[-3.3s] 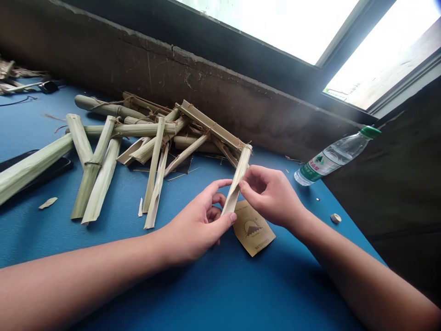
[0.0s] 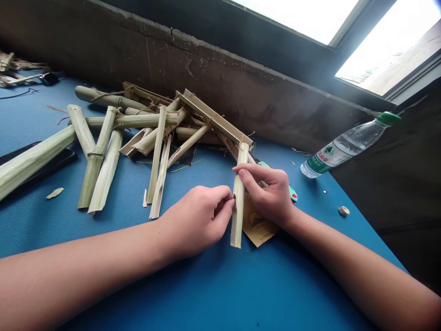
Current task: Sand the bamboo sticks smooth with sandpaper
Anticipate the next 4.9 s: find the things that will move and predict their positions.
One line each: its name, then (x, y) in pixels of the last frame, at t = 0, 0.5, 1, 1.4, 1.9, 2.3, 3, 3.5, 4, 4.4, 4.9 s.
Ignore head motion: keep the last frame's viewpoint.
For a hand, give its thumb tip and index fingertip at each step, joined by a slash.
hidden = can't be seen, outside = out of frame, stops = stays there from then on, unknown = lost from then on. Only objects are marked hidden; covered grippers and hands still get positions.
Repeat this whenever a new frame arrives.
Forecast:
left hand: (236, 204)/(230, 216) (236, 196)/(231, 208) (236, 206)/(229, 218) (238, 200)/(231, 210) (235, 190)/(230, 204) (236, 194)/(235, 192) (234, 195)/(232, 196) (235, 197)/(232, 198) (236, 199)/(231, 192) (233, 200)/(230, 200) (235, 199)/(232, 194)

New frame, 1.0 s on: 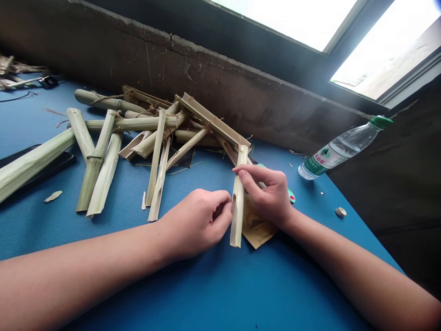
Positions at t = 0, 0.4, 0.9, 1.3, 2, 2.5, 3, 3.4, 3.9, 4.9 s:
left hand: (234, 208)/(227, 221) (235, 202)/(228, 213) (233, 192)/(227, 206) (233, 197)/(233, 194) (232, 198)/(230, 199) (232, 200)/(229, 200) (233, 201)/(228, 194) (231, 203)/(228, 203) (232, 201)/(230, 196) (234, 187)/(226, 192)

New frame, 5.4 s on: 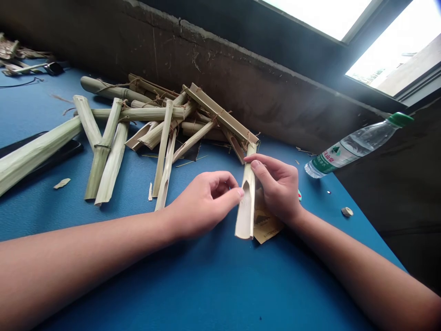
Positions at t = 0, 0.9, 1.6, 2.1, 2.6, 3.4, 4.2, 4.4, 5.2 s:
left hand: (244, 195)/(239, 200) (255, 200)/(246, 199) (251, 179)/(241, 195) (252, 179)/(238, 190) (251, 180)/(234, 186) (235, 164)/(232, 190) (237, 170)/(230, 195) (237, 171)/(229, 193) (252, 190)/(246, 199)
right hand: (253, 162)/(245, 162) (254, 165)/(250, 164) (254, 163)/(254, 159) (233, 192)/(239, 193) (236, 188)/(244, 197) (253, 168)/(250, 167) (247, 187)/(234, 179) (250, 187)/(242, 178) (243, 167)/(245, 160)

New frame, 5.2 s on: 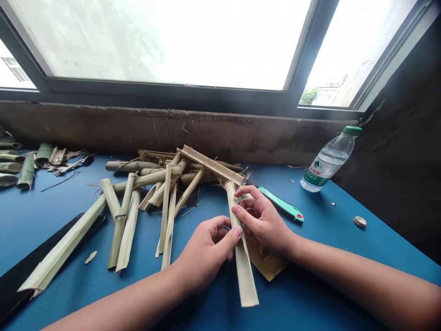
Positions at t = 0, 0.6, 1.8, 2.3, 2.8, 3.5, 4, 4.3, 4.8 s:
bamboo wind chime with split crossbar and hanging tubes: (211, 166) (214, 167) (219, 168) (219, 168) (219, 168) (206, 164) (220, 152) (246, 119) (280, 126)
left hand: (244, 227)/(244, 236) (242, 226)/(233, 236) unknown
right hand: (232, 207)/(235, 199) (233, 211)/(236, 202) (231, 217)/(233, 207) (231, 218)/(233, 208) (228, 220)/(232, 212) (212, 180)/(221, 164) (230, 153)/(235, 148) (261, 127)/(264, 115) (299, 132)/(296, 117)

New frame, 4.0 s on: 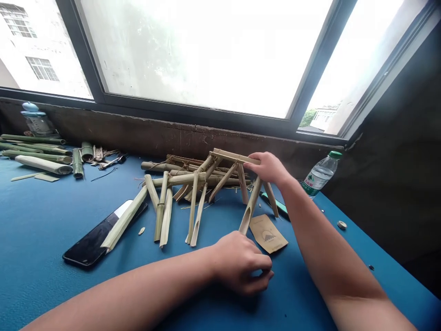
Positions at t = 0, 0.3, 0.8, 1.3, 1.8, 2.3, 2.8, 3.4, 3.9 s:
bamboo wind chime with split crossbar and hanging tubes: (237, 161) (261, 140) (284, 148) (283, 148) (285, 147) (284, 146) stops
left hand: (270, 275)/(259, 274) (267, 272)/(258, 273) (266, 269)/(264, 272) (264, 267)/(265, 266) (262, 264)/(273, 257) (262, 266)/(270, 257) (263, 265)/(273, 256) stops
right hand: (245, 162)/(248, 159) (271, 146)/(273, 138) (296, 153)/(295, 142) (298, 153)/(293, 146) (296, 151)/(294, 144) (295, 152)/(293, 144) (295, 152)/(291, 144) stops

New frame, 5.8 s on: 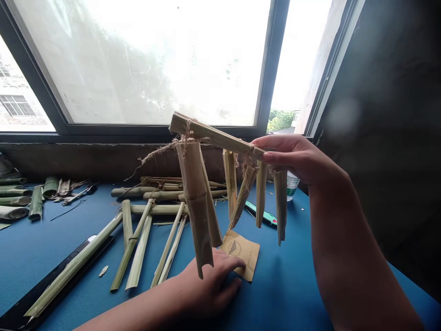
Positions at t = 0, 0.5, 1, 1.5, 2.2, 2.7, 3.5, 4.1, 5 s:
bamboo wind chime with split crossbar and hanging tubes: (238, 150) (241, 150) (243, 147) (245, 154) (243, 149) (240, 152) (237, 151) (237, 159) (248, 163)
left hand: (238, 286)/(249, 269) (238, 279)/(245, 251) (238, 255)/(236, 230) (241, 258)/(241, 239) (244, 262)/(246, 260) (244, 264)/(245, 262) (245, 264)/(246, 264) (245, 266)/(245, 266) (243, 266)/(245, 268)
right hand: (261, 157)/(247, 148) (265, 156)/(251, 147) (256, 152)/(256, 147) (255, 157)/(256, 150) (254, 152)/(254, 144) (251, 155)/(249, 144) (247, 153)/(247, 147) (249, 156)/(250, 169) (253, 162)/(260, 164)

